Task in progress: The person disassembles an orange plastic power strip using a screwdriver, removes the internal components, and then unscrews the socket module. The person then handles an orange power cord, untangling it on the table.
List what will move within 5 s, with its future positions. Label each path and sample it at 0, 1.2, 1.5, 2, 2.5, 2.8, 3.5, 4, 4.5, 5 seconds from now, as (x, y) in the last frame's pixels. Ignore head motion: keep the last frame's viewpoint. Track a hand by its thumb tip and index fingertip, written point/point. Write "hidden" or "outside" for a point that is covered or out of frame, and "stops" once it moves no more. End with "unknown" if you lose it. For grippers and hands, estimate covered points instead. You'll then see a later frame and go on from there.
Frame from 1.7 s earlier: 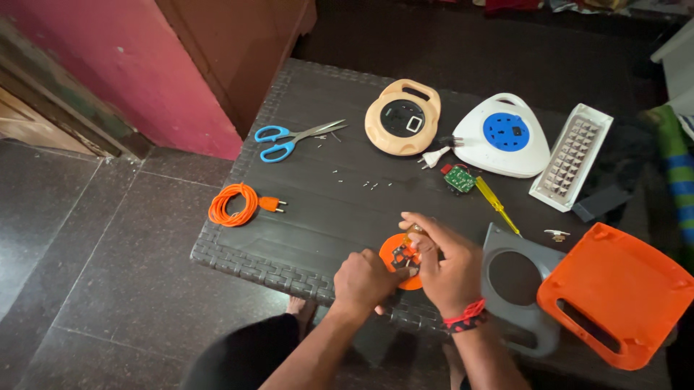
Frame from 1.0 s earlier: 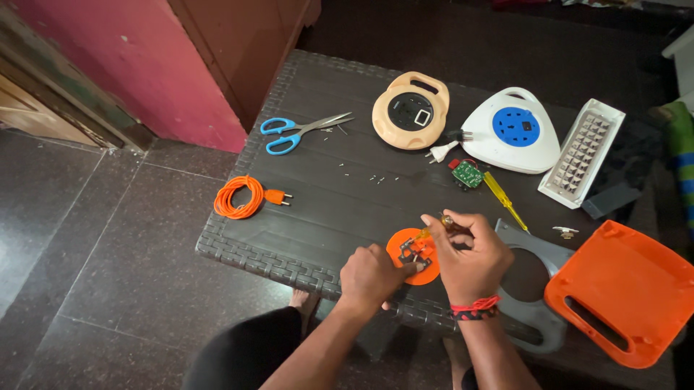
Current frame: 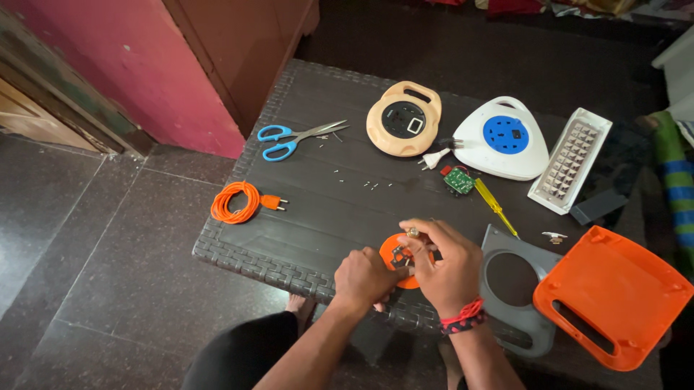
amber-handled tester screwdriver: (409, 238) (413, 235) (416, 241) (415, 232) (415, 231) (413, 232) (422, 229) (421, 232) (413, 229) (417, 229)
right hand: (405, 234)/(405, 223) (420, 224)/(407, 209) (412, 229)/(408, 211) (431, 221)/(423, 201) (430, 222)/(420, 206) (427, 224)/(419, 203) (424, 220)/(434, 206) (416, 221)/(440, 213) (408, 227)/(410, 204) (417, 223)/(415, 203)

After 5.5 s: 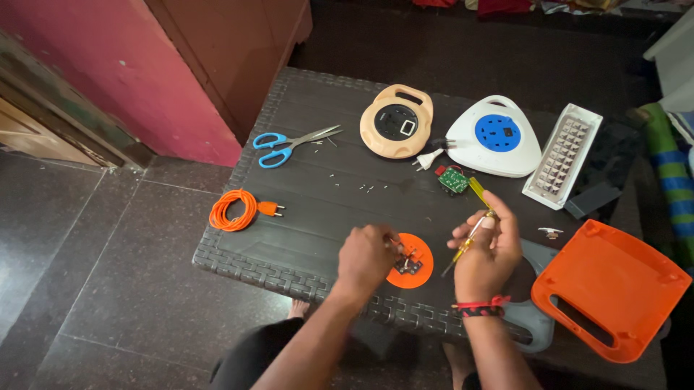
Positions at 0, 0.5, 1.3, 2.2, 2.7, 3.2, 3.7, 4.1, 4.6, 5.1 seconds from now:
amber-handled tester screwdriver: (466, 243) (445, 247) (422, 260) (423, 260) (421, 258) (417, 260) (416, 257) (422, 251) (419, 240) (375, 240)
round orange socket module: (407, 261) (417, 260) (406, 253) (402, 252) (401, 250) (403, 250) (404, 251) (404, 249) (393, 256) (393, 256)
left hand: (398, 246)/(395, 240) (401, 239)/(398, 237) (395, 259)/(380, 237) (396, 265)/(388, 237) (388, 262)/(389, 238) (390, 260)/(383, 230) (386, 259)/(384, 233) (398, 247)/(390, 234) (371, 224)/(389, 228) (295, 188)/(310, 190)
right hand: (486, 217)/(483, 195) (432, 242)/(439, 229) (419, 263)/(413, 254) (416, 261)/(414, 255) (417, 262)/(412, 252) (410, 262)/(408, 255) (410, 258)/(407, 252) (412, 249)/(411, 244) (399, 234)/(396, 229) (376, 202)/(364, 204)

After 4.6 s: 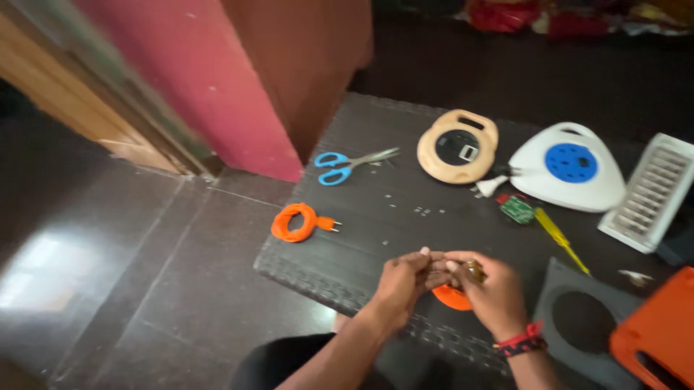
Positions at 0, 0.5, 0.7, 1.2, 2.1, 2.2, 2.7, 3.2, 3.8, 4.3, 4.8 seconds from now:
amber-handled tester screwdriver: (472, 271) (426, 267) (432, 246) (418, 262) (405, 247) (403, 246) (395, 237) (420, 255) stops
orange plastic casing with handle: (664, 341) (664, 341) (664, 341) (664, 341) (664, 341) (664, 341) (640, 293) (655, 258) (653, 311) (570, 291) (590, 312)
orange power cord with plug: (296, 222) (296, 222) (296, 222) (296, 222) (296, 222) (296, 222) (296, 222) (296, 222) (296, 222) (296, 222) (285, 212)
left hand: (424, 250)/(441, 256) (351, 209)/(364, 211) (353, 204)/(362, 202) (413, 235)/(405, 229) (342, 182)/(332, 163) (350, 187)/(341, 164) (404, 246)/(400, 220) (475, 365)/(491, 329) (543, 379)/(551, 363) (495, 317)/(491, 302) (308, 241)/(289, 212)
right hand: (452, 263)/(448, 257) (432, 230)/(418, 230) (415, 237)/(418, 227) (416, 273)/(406, 236) (368, 183)/(370, 158) (386, 205)/(387, 179) (645, 326)/(691, 331) (623, 309)/(614, 298) outside/(676, 343) (618, 309)/(601, 310) (498, 309)/(508, 268)

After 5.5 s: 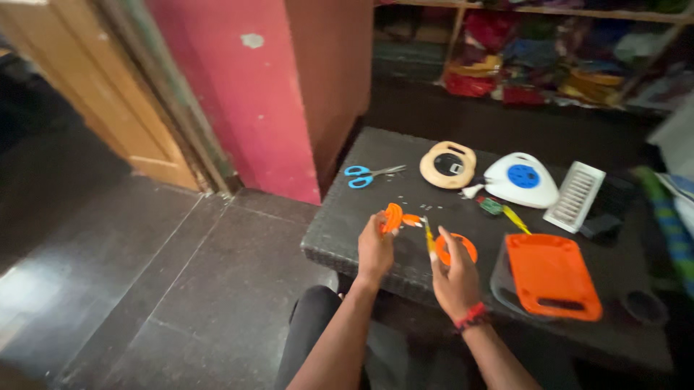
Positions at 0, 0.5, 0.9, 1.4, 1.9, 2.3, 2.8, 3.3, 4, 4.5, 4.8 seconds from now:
orange power cord with plug: (393, 219) (451, 262) (443, 275) (429, 266) (476, 268) (495, 274) (487, 298) (475, 337) (512, 298) (538, 274) (521, 281)
left hand: (395, 230)/(386, 219) (441, 265)/(436, 257) (428, 269)/(422, 259) (413, 264)/(412, 256) (460, 250)/(452, 242) (467, 247)/(480, 254) (481, 278)/(484, 262) (444, 293)/(438, 276) (477, 255)/(477, 263) (513, 242)/(532, 259) (521, 251)/(495, 276)
right hand: (433, 254)/(441, 228) (445, 265)/(452, 249) (445, 262)/(450, 263) (418, 270)/(422, 257) (472, 274)/(476, 275) (489, 282)/(481, 278) (480, 296)/(473, 291) (454, 325)/(445, 292) (547, 284)/(532, 274) (552, 272)/(533, 268) (517, 275)/(503, 271)

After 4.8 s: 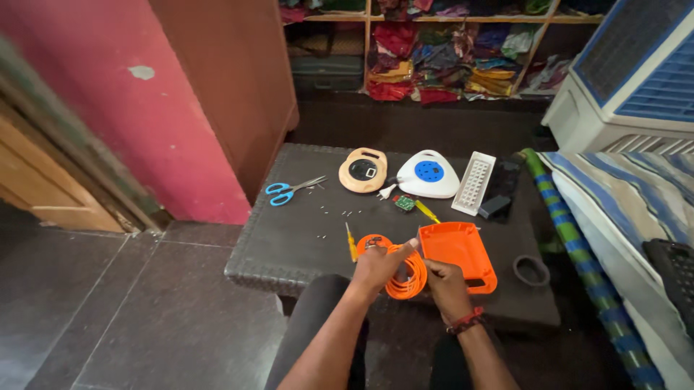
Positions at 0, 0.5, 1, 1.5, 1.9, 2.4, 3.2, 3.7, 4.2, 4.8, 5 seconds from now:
orange power cord with plug: (404, 273) (361, 288) (355, 305) (331, 312) (329, 309) (317, 293) (308, 292) (293, 288) (316, 282) (328, 293) (331, 284)
left hand: (413, 244)/(399, 271) (357, 282)/(365, 278) (351, 291)/(354, 294) (321, 292)/(330, 291) (316, 279)/(329, 288) (308, 278)/(321, 276) (304, 278)/(311, 281) (281, 273)/(289, 269) (284, 271)/(306, 264) (296, 275)/(305, 266) (283, 272)/(293, 264)
right hand: (420, 264)/(410, 264) (383, 280)/(375, 274) (373, 288)/(369, 281) (341, 292)/(339, 287) (341, 295)/(334, 284) (325, 302)/(325, 298) (380, 268)/(372, 279) (437, 249)/(422, 273) (366, 267)/(358, 254) (355, 272)/(349, 277) (386, 259)/(375, 267)

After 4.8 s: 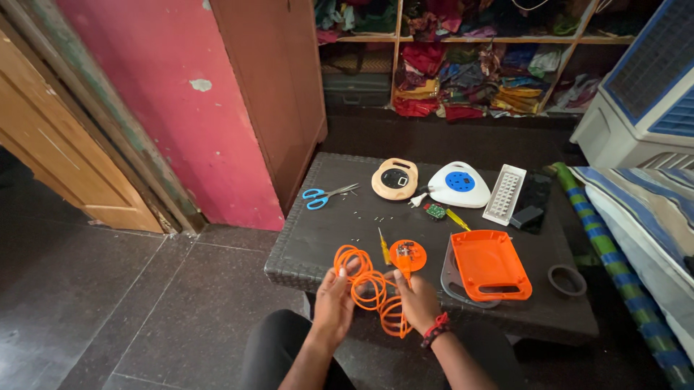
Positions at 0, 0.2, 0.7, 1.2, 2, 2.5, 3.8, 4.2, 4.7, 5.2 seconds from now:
orange power cord with plug: (371, 289) (373, 281) (370, 270) (374, 279) (386, 288) (403, 283) (432, 271) (394, 267) (410, 262) (467, 301)
left hand: (342, 269)/(350, 262) (328, 266)/(337, 260) (284, 265)/(292, 255) (276, 264)/(282, 251) (365, 258)/(375, 244) (394, 265)/(388, 230) (429, 269)/(430, 262) (366, 241)/(370, 232) (307, 236)/(318, 236) (276, 238)/(283, 234)
right hand: (397, 271)/(389, 276) (428, 259)/(415, 267) (531, 273)/(505, 267) (567, 272)/(531, 266) (452, 253)/(422, 255) (451, 256)/(430, 248) (457, 262)/(443, 274) (441, 234)/(425, 238) (528, 248)/(506, 247) (634, 296)/(624, 294)

